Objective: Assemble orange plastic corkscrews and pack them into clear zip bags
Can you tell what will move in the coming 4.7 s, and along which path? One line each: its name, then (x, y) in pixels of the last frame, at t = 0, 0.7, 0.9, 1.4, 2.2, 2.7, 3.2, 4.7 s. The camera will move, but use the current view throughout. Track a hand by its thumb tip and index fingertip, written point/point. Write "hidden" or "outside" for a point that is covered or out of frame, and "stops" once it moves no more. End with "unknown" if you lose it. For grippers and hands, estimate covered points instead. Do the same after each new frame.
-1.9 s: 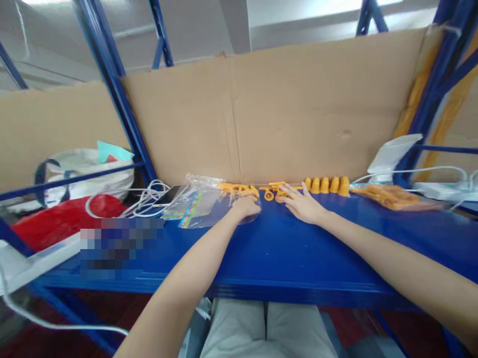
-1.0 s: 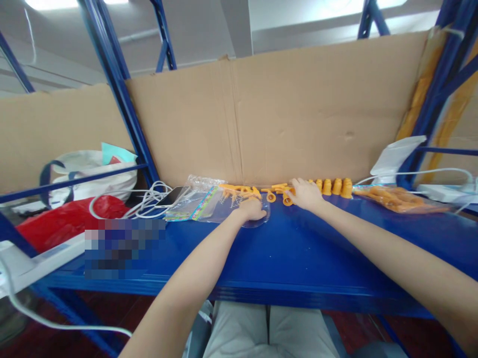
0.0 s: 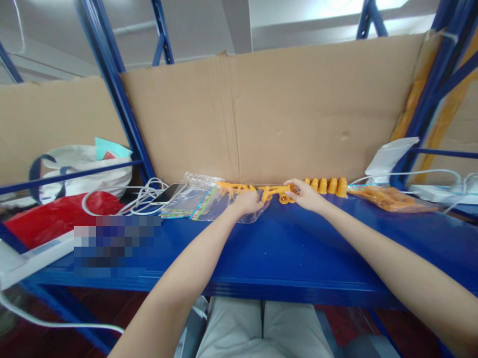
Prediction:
clear zip bag with colorful header: (235, 206) (246, 201) (251, 203) (255, 203) (265, 200) (269, 202) (272, 202) (266, 186)
orange corkscrew body: (276, 191) (273, 199) (275, 201) (270, 200) (263, 199) (263, 205) (262, 202) (253, 191)
left hand: (263, 201)/(256, 206) (266, 194)/(263, 199) (271, 193)/(269, 196) (275, 189)/(271, 192) (240, 199)/(242, 203) (244, 201)/(249, 203) (245, 198)/(248, 202) (243, 184)/(247, 187)
right hand: (286, 192)/(283, 186) (274, 203)/(271, 197) (273, 207)/(269, 200) (268, 205)/(267, 199) (277, 200)/(277, 195) (275, 207)/(273, 199) (275, 208)/(274, 201) (286, 188)/(284, 188)

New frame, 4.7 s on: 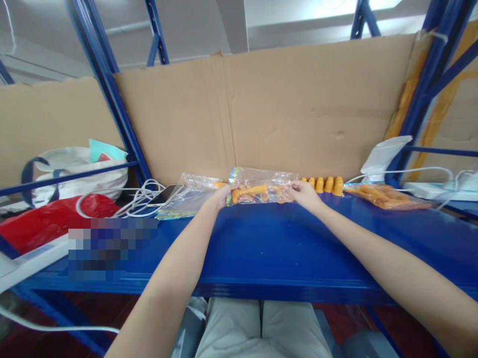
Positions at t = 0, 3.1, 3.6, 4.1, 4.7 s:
clear zip bag with colorful header: (263, 186) (256, 194) (257, 196) (260, 197) (264, 201)
orange corkscrew body: (249, 191) (242, 199) (244, 201) (247, 203) (253, 209)
orange corkscrew body: hidden (292, 188) (279, 192) (281, 190) (272, 198)
right hand: (283, 187)/(281, 188) (294, 181)/(297, 184) (286, 194)/(288, 188) (288, 190)/(292, 184) (285, 196)/(285, 191)

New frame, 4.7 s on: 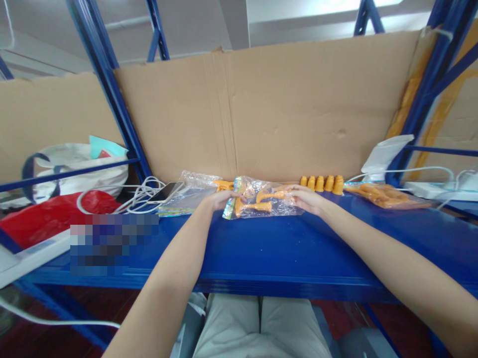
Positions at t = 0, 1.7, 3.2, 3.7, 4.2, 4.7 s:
clear zip bag with colorful header: (264, 199) (272, 212) (268, 210) stops
orange corkscrew body: (253, 207) (262, 219) (251, 216) (257, 215) stops
orange corkscrew body: (272, 196) (268, 199) (264, 200) stops
right hand: (284, 194)/(285, 190) (274, 205)/(268, 197) (269, 212)/(266, 209) (294, 180)/(292, 184) (297, 198)/(287, 194) (293, 192)/(289, 196)

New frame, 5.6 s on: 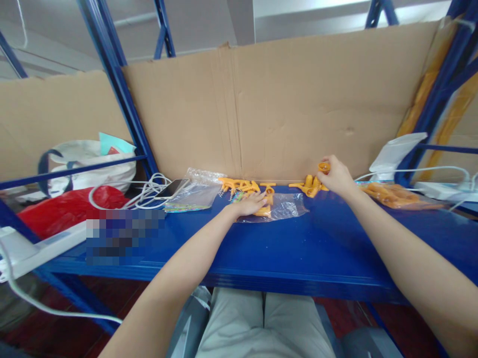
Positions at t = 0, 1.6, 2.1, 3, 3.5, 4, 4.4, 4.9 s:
orange bell-shaped corkscrew piece: (324, 167) hidden (287, 196) (285, 193) (280, 200) (281, 198) (281, 201) (278, 202)
left hand: (269, 198)/(268, 193) (268, 198)/(264, 190) (264, 191)/(258, 184) (266, 190)/(264, 187) (266, 193)/(263, 190) (268, 193)/(267, 190) stops

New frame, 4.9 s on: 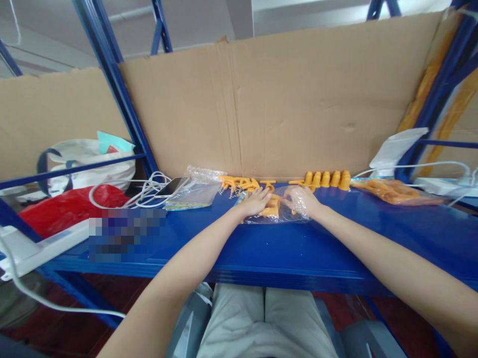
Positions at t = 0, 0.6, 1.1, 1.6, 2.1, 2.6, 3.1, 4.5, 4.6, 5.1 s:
left hand: (271, 193)/(270, 188) (271, 192)/(269, 186) (270, 193)/(266, 186) (274, 195)/(269, 186) (273, 193)/(270, 184) (272, 197)/(269, 184) (275, 200)/(271, 186) (269, 192)/(268, 194) (268, 195)/(267, 202) (268, 198)/(268, 201)
right hand: (283, 199)/(285, 202) (284, 203)/(287, 201) (286, 194)/(282, 194) (285, 198)/(280, 197) (280, 203)/(280, 210) (277, 203)/(280, 206) (280, 208)/(286, 210) (275, 202)/(280, 206) (275, 203)/(278, 206) (273, 210)/(271, 207)

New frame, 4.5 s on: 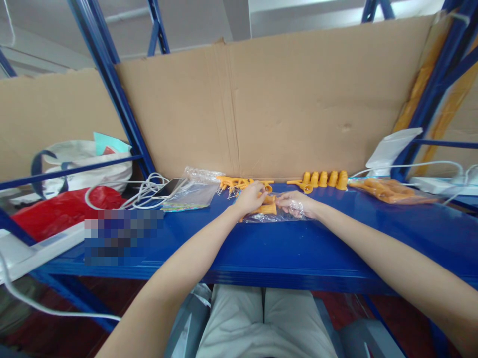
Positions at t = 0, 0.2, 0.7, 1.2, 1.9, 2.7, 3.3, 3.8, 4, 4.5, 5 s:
orange corkscrew body: (267, 185) (267, 185) (267, 185) (267, 185) (267, 185) (267, 185) (267, 185) (267, 185) (266, 185) (271, 187) (298, 174)
right hand: (273, 202)/(278, 206) (273, 203)/(275, 207) (271, 210)/(268, 208) (273, 212)/(270, 213) (283, 203)/(285, 203) (278, 202)/(276, 202) (282, 203)/(281, 204) (286, 179)/(281, 180) (276, 190)/(266, 189) (278, 192)/(275, 190) (305, 178)/(302, 174)

